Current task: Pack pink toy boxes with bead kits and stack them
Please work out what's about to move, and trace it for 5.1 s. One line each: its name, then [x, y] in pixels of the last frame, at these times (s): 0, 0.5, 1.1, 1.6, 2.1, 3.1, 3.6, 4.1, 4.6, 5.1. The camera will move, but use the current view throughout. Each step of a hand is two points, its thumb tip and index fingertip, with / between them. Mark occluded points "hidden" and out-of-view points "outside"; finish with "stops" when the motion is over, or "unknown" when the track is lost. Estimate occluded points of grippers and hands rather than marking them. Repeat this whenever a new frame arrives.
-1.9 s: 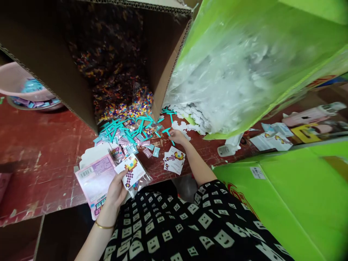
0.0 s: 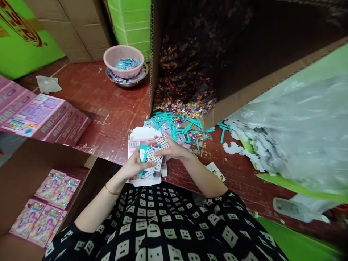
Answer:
pink toy box: [142, 161] [144, 160] [145, 170] [145, 171] [145, 166] [144, 149] [141, 149] [142, 149] [142, 137] [29, 117]
pink toy box: [164, 167] [164, 167] [164, 167] [164, 167] [164, 167] [164, 167] [164, 167] [164, 167] [164, 167] [141, 165]
bag of colorful beads: [151, 165] [150, 138] [150, 146] hidden hidden hidden hidden hidden hidden hidden
bead pattern card: [154, 159] [149, 137] hidden hidden hidden hidden hidden hidden hidden hidden
white pegboard: [155, 154] [151, 130] [151, 143] [149, 148] hidden hidden hidden hidden hidden hidden
teal T-shaped tool: [143, 157] [141, 138] [137, 139] [139, 139] hidden hidden hidden hidden hidden hidden
left hand: [155, 161]/[149, 148] [146, 158]/[130, 145] [147, 158]/[135, 144] [146, 153]/[141, 151] [144, 156]/[134, 151] [140, 162]/[136, 153] [136, 155]/[140, 147] [141, 157]/[138, 151] [125, 153]/[123, 146] [52, 134]/[57, 136]
right hand: [155, 154]/[149, 142] [147, 136]/[147, 129] [143, 147]/[144, 148] [138, 135]/[138, 130] [140, 136]/[139, 137] [152, 161]/[150, 151] [150, 151]/[141, 147] [151, 157]/[141, 151] [159, 133]/[155, 122] [127, 129]/[128, 124]

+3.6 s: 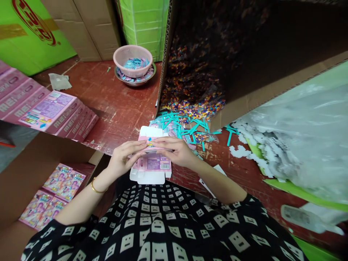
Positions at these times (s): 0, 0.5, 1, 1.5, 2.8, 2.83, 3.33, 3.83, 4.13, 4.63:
pink toy box: [151, 147] [151, 148] [151, 136] [46, 112] [44, 104] stops
pink toy box: [153, 165] [153, 165] [153, 165] [153, 160] [157, 171] [158, 171] [158, 182] [163, 183] [161, 183] [158, 182]
left hand: [144, 153]/[149, 145] [148, 156]/[147, 149] [132, 151]/[131, 143] [65, 129]/[69, 132] [153, 158]/[143, 143] [153, 159]/[141, 141] [155, 158]/[147, 156] [159, 154]/[156, 159] [165, 163]/[157, 158] [151, 175]/[145, 149]
right hand: [158, 150]/[149, 145] [159, 156]/[149, 149] [168, 133]/[165, 121] [135, 128]/[135, 123] [166, 141]/[169, 131] [168, 143]/[170, 133] [170, 158]/[169, 151] [173, 156]/[169, 155] [174, 165]/[169, 158] [204, 186]/[193, 185]

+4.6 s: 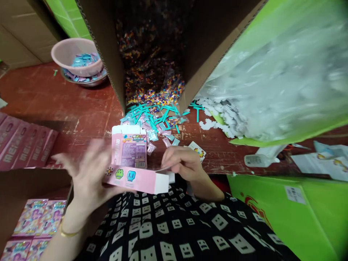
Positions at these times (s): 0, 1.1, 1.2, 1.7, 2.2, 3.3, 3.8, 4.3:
pink toy box: [136, 179] [129, 159] [127, 159] [125, 157] stops
bag of colorful beads: hidden hidden hidden [129, 122] [160, 167] [159, 160] [160, 160] [159, 155]
bead pattern card: [197, 152] [197, 152] [197, 152] [197, 152] [197, 152] [195, 152] [196, 152] [180, 151]
left hand: [125, 176]/[109, 152] [127, 154]/[120, 151] [124, 152]/[117, 148] [132, 149]/[110, 130] [161, 176]/[159, 176] [161, 162]/[157, 156] [162, 162]/[158, 156] [155, 151]/[157, 150]
right hand: [165, 167]/[161, 170] [146, 111]/[145, 111] [145, 106]/[143, 98] [137, 123]/[133, 123] [164, 150]/[162, 151] [200, 146]/[199, 149] [202, 145]/[199, 147] [185, 144]/[182, 147]

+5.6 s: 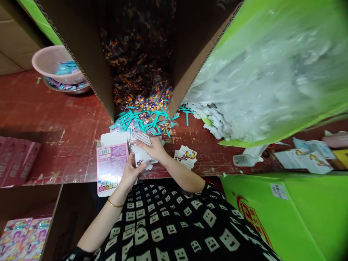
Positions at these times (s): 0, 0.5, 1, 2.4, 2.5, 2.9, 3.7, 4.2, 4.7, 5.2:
pink toy box: [113, 167] [113, 167] [113, 167] [115, 175] [114, 173] [102, 156] [101, 167] [98, 170] [102, 168] [102, 167]
bead pattern card: [141, 156] [139, 151] [140, 154] [91, 149] [75, 152] hidden hidden hidden hidden hidden
white pegboard: [141, 144] [136, 146] [137, 151] [110, 141] [109, 144] [102, 158] hidden hidden hidden hidden
teal T-shaped tool: [187, 116] [186, 115] [162, 144] [114, 136] [111, 141] [109, 146] hidden hidden hidden hidden
left hand: [143, 158]/[140, 149] [141, 155]/[135, 151] [143, 157]/[137, 151] [114, 166]/[101, 162] [110, 169]/[97, 168] [101, 161]/[89, 162] [94, 178]/[72, 184] [95, 181]/[91, 173] [98, 182]/[96, 175] [99, 176]/[85, 175]
right hand: [134, 143]/[132, 140] [186, 119]/[189, 115] [161, 142]/[163, 130] [105, 145]/[106, 137] [100, 152]/[97, 140] [110, 162]/[99, 146] [120, 168]/[113, 170] [113, 170]/[101, 171] [116, 173]/[104, 170] [120, 171]/[110, 169]

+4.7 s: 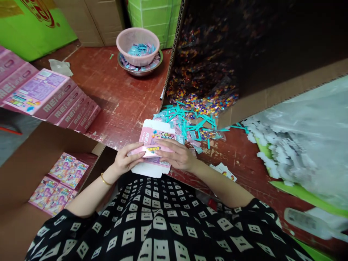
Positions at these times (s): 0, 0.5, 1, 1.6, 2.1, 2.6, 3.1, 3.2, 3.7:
pink toy box: [152, 151] [152, 150] [133, 126] [0, 92] [19, 88] stops
pink toy box: [156, 135] [156, 135] [156, 135] [151, 155] [154, 151] [158, 150] [159, 162] [159, 170] [154, 182]
left hand: [142, 160]/[145, 154] [143, 156]/[137, 150] [132, 150]/[137, 147] [13, 111]/[34, 114] [111, 136]/[87, 121] [147, 152]/[143, 140] [154, 160]/[152, 150] [154, 158]/[147, 141] [149, 157]/[143, 151]
right hand: [161, 161]/[154, 154] [162, 160]/[159, 156] [162, 118]/[161, 111] [155, 136]/[157, 131] [155, 139]/[158, 130] [156, 138]/[160, 134] [166, 138]/[171, 126] [170, 143]/[175, 133] [161, 159]/[165, 155]

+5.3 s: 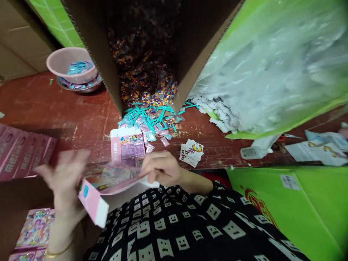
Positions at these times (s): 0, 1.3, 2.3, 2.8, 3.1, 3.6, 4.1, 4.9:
pink toy box: [117, 185] [126, 162] stops
bag of colorful beads: hidden hidden [158, 158] [156, 156] [155, 153] [150, 164] [152, 160] [133, 159]
bead pattern card: [193, 150] hidden [193, 149] [194, 149] [190, 144] [152, 151] [152, 147] [132, 144]
white pegboard: hidden hidden hidden hidden hidden [212, 110] [176, 116] [127, 147]
left hand: [98, 168]/[98, 170] [124, 154]/[108, 148] [163, 159]/[162, 155] [156, 153]/[159, 152] [149, 148]/[157, 150] [152, 152]/[149, 150] [147, 143]/[150, 144] [129, 145]/[126, 141]
right hand: [141, 176]/[146, 176] [143, 102]/[146, 101] [195, 148]/[202, 147] [202, 144]/[201, 145] [200, 143]/[197, 146] [201, 120]/[203, 116] [182, 133]/[178, 128] [153, 120]/[149, 117]

